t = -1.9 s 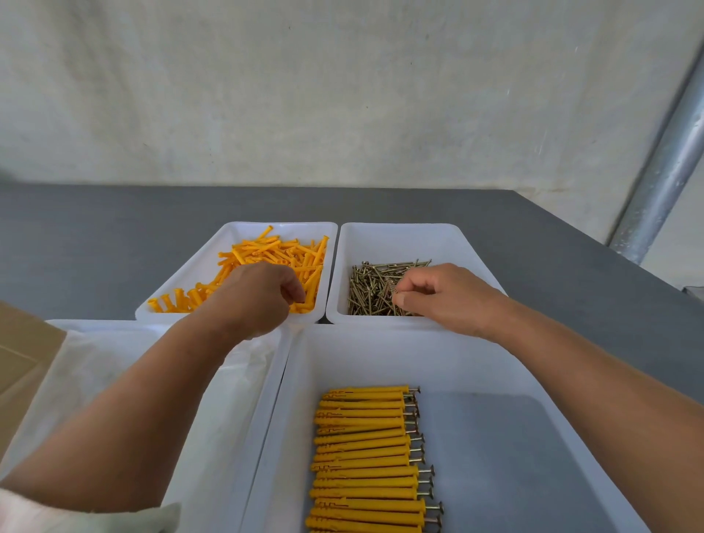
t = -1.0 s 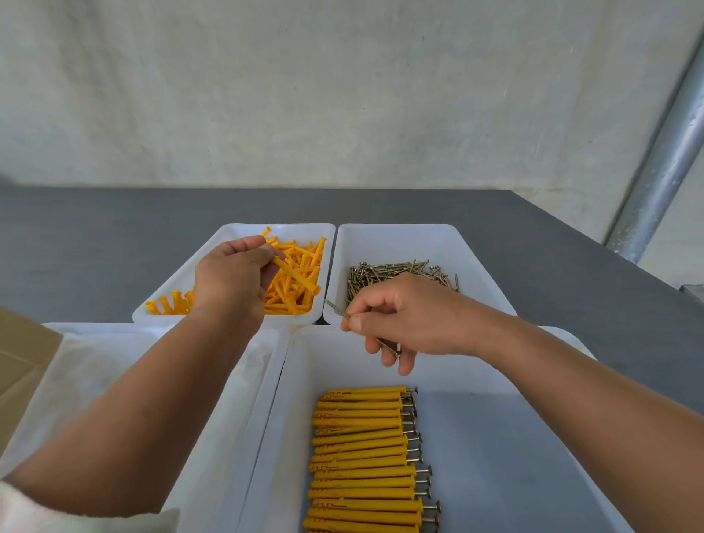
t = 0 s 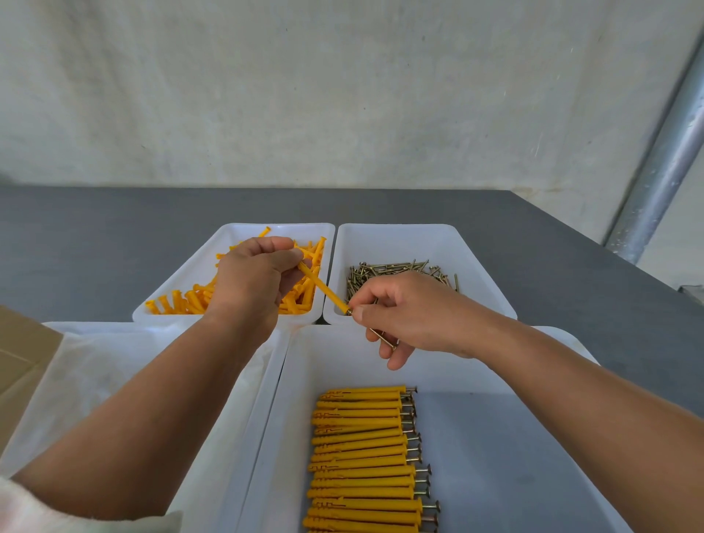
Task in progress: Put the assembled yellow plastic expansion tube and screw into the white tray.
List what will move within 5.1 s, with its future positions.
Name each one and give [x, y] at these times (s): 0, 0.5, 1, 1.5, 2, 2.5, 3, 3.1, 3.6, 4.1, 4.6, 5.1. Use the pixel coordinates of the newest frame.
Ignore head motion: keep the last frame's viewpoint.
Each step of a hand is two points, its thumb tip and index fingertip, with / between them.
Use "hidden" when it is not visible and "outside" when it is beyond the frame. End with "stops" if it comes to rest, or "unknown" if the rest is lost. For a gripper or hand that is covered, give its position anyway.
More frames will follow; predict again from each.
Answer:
yellow plastic expansion tube: [319, 284] [343, 297] [350, 387] [354, 432] stops
long metal screw: [372, 330] [377, 333] [408, 395] [411, 434] stops
long metal screw: hidden hidden hidden hidden hidden hidden hidden hidden hidden hidden [397, 316] [396, 292]
left hand: [297, 255]/[292, 245] [323, 263]/[321, 256] [296, 254]/[296, 254] [282, 288]/[277, 279] [277, 293]/[270, 310] [307, 291]/[282, 315] [308, 289]/[300, 283] [307, 287]/[307, 290] [319, 291]/[299, 326] [321, 293]/[307, 314] [319, 308]/[309, 304] [298, 258]/[298, 246]
right hand: [352, 307]/[347, 314] [348, 304]/[348, 313] [365, 391]/[371, 393] [371, 429]/[382, 418] [353, 408]/[380, 402] [391, 286]/[401, 311] [386, 295]/[423, 327] [387, 294]/[413, 331] [383, 296]/[408, 317] [385, 300]/[414, 324] [413, 308]/[403, 313] [410, 286]/[392, 285]

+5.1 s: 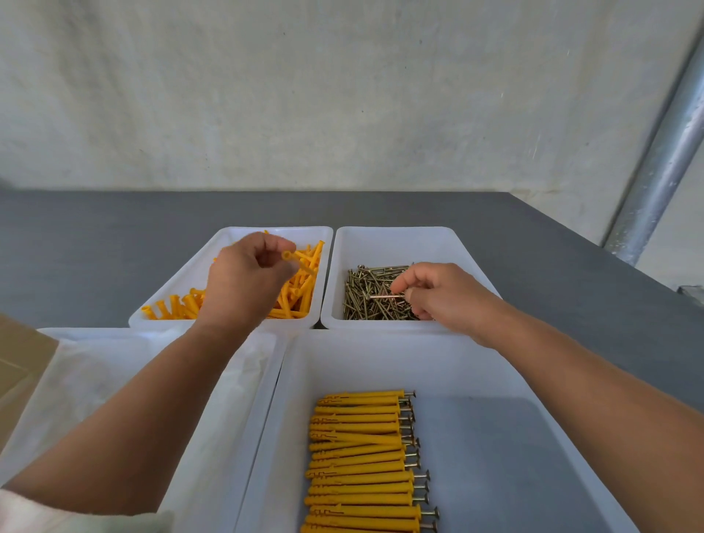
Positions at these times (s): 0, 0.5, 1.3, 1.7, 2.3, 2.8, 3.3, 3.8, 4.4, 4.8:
yellow plastic expansion tube: [299, 263] [343, 316] [351, 349] [352, 352] [342, 347] [337, 351] [348, 439] [352, 443] stops
long metal screw: [394, 296] [377, 276] [391, 267] [384, 274] [371, 297] [388, 369] [407, 451] [410, 448] [410, 440] [410, 440]
left hand: [295, 261]/[295, 250] [338, 279]/[341, 277] [365, 313]/[373, 306] [368, 317]/[374, 311] [365, 313]/[367, 292] [367, 328]/[371, 306] [296, 283]/[301, 281] [278, 295]/[269, 311] [298, 294]/[266, 324] [297, 294]/[260, 330]
right hand: [408, 289]/[390, 288] [388, 274]/[367, 274] [384, 267]/[393, 222] [378, 271]/[388, 238] [366, 286]/[365, 291] [376, 328]/[374, 334] [394, 438]/[397, 437] [393, 442]/[409, 439] [397, 289]/[420, 326] [392, 297]/[409, 315]

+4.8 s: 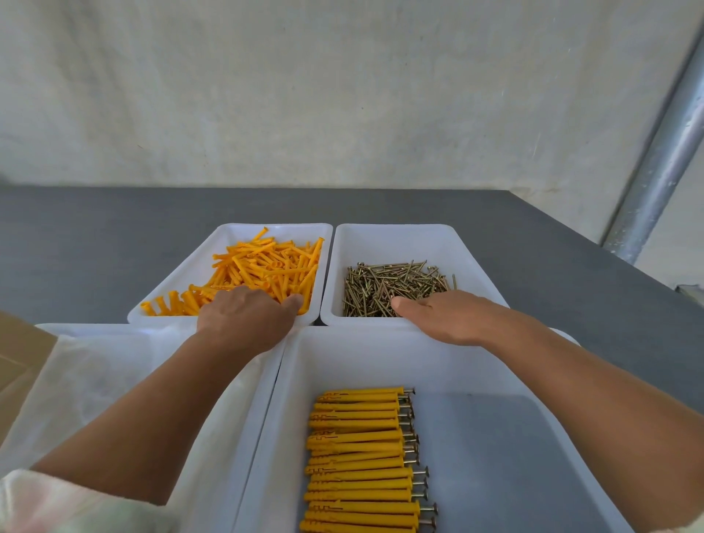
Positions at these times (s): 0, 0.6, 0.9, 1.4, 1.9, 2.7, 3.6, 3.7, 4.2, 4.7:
yellow plastic expansion tube: hidden hidden hidden [309, 272] [322, 292] [320, 280] [325, 278] [326, 279] [333, 274] [348, 408]
long metal screw: hidden hidden hidden hidden [375, 280] [380, 278] [365, 341] [368, 338] [369, 330] [409, 422]
left hand: [297, 291]/[260, 327] [274, 298]/[270, 317] [268, 297]/[274, 306] [296, 284]/[315, 274] [333, 292]/[336, 290] [329, 254]/[354, 277] [332, 254]/[351, 275] [335, 257]/[352, 277] [354, 276]/[365, 286] [322, 253]/[331, 272]
right hand: [392, 294]/[409, 312] [391, 296]/[415, 308] [391, 295]/[415, 314] [406, 306]/[434, 316] [400, 262]/[402, 280] [370, 273]/[366, 286] [343, 329]/[338, 336] [343, 327]/[342, 332] [346, 309]/[348, 321] [386, 424]/[392, 421]

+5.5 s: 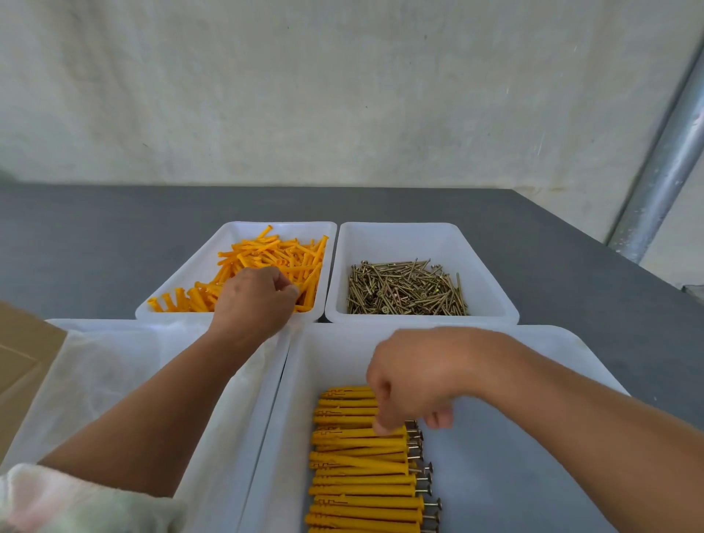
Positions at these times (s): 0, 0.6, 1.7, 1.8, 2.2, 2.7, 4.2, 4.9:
yellow plastic expansion tube: hidden hidden hidden hidden hidden [310, 248] [349, 266] [354, 272]
long metal screw: hidden hidden hidden hidden hidden [399, 281] [405, 252] [394, 271]
left hand: [291, 281]/[292, 289] [307, 286]/[301, 295] [304, 284]/[282, 316] [300, 280]/[286, 301] [293, 272]/[280, 278] [291, 248]/[291, 251] [320, 267]/[323, 271] [323, 268]/[326, 271]
right hand: [372, 421]/[398, 411] [371, 292]/[398, 325] [366, 295]/[408, 331] [367, 295]/[409, 330] [381, 297]/[388, 314] [403, 273]/[393, 271] [423, 241]/[415, 239] [395, 273]/[378, 267]

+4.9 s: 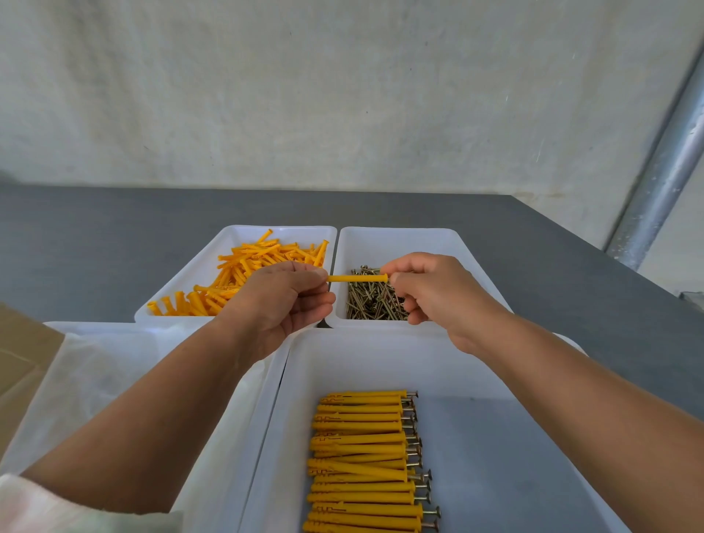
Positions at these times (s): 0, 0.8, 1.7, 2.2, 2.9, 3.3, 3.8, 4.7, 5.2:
yellow plastic expansion tube: [354, 278] [365, 388] [366, 394] stops
long metal screw: [394, 277] hidden [411, 394] stops
yellow plastic expansion tube: hidden hidden hidden hidden hidden [283, 258] [300, 297] [324, 312] [324, 318]
long metal screw: hidden hidden hidden hidden hidden hidden [399, 275] [381, 280] [369, 291]
left hand: [323, 273]/[326, 276] [265, 255]/[266, 265] [250, 288]/[219, 297] [287, 295]/[280, 290] [296, 271]/[290, 269] [275, 235]/[271, 243] [313, 258]/[321, 267] [357, 305]/[357, 297] [352, 277]/[365, 296]
right hand: [395, 279]/[379, 273] [407, 379]/[405, 383] [393, 323]/[397, 340] [397, 294]/[411, 329] [393, 300]/[429, 331] [406, 303]/[397, 306] [397, 269]/[388, 267] [394, 257]/[386, 241] [375, 282]/[364, 284]

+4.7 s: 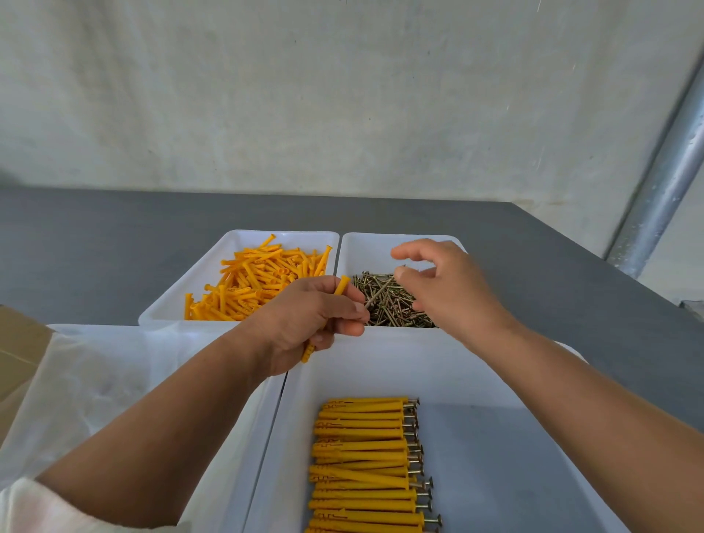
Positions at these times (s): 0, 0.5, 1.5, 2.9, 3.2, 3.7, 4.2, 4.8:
yellow plastic expansion tube: [327, 318] [327, 324] [346, 344] [352, 330] [355, 360] [360, 403] stops
long metal screw: [384, 287] [372, 298] [401, 275] [385, 317] [391, 338] [400, 372] [409, 404] [409, 404]
left hand: [360, 311]/[360, 303] [355, 283]/[368, 302] [367, 322]/[387, 322] [369, 324]/[370, 314] [345, 286]/[347, 285] [288, 299]/[280, 309] [295, 298]/[277, 327] [300, 299]/[274, 331]
right hand: [397, 264]/[389, 248] [378, 289]/[367, 291] [397, 267]/[412, 235] [373, 317]/[361, 314] [388, 341]/[384, 344] [398, 382]/[388, 385] [391, 295]/[425, 320] [396, 307]/[435, 351]

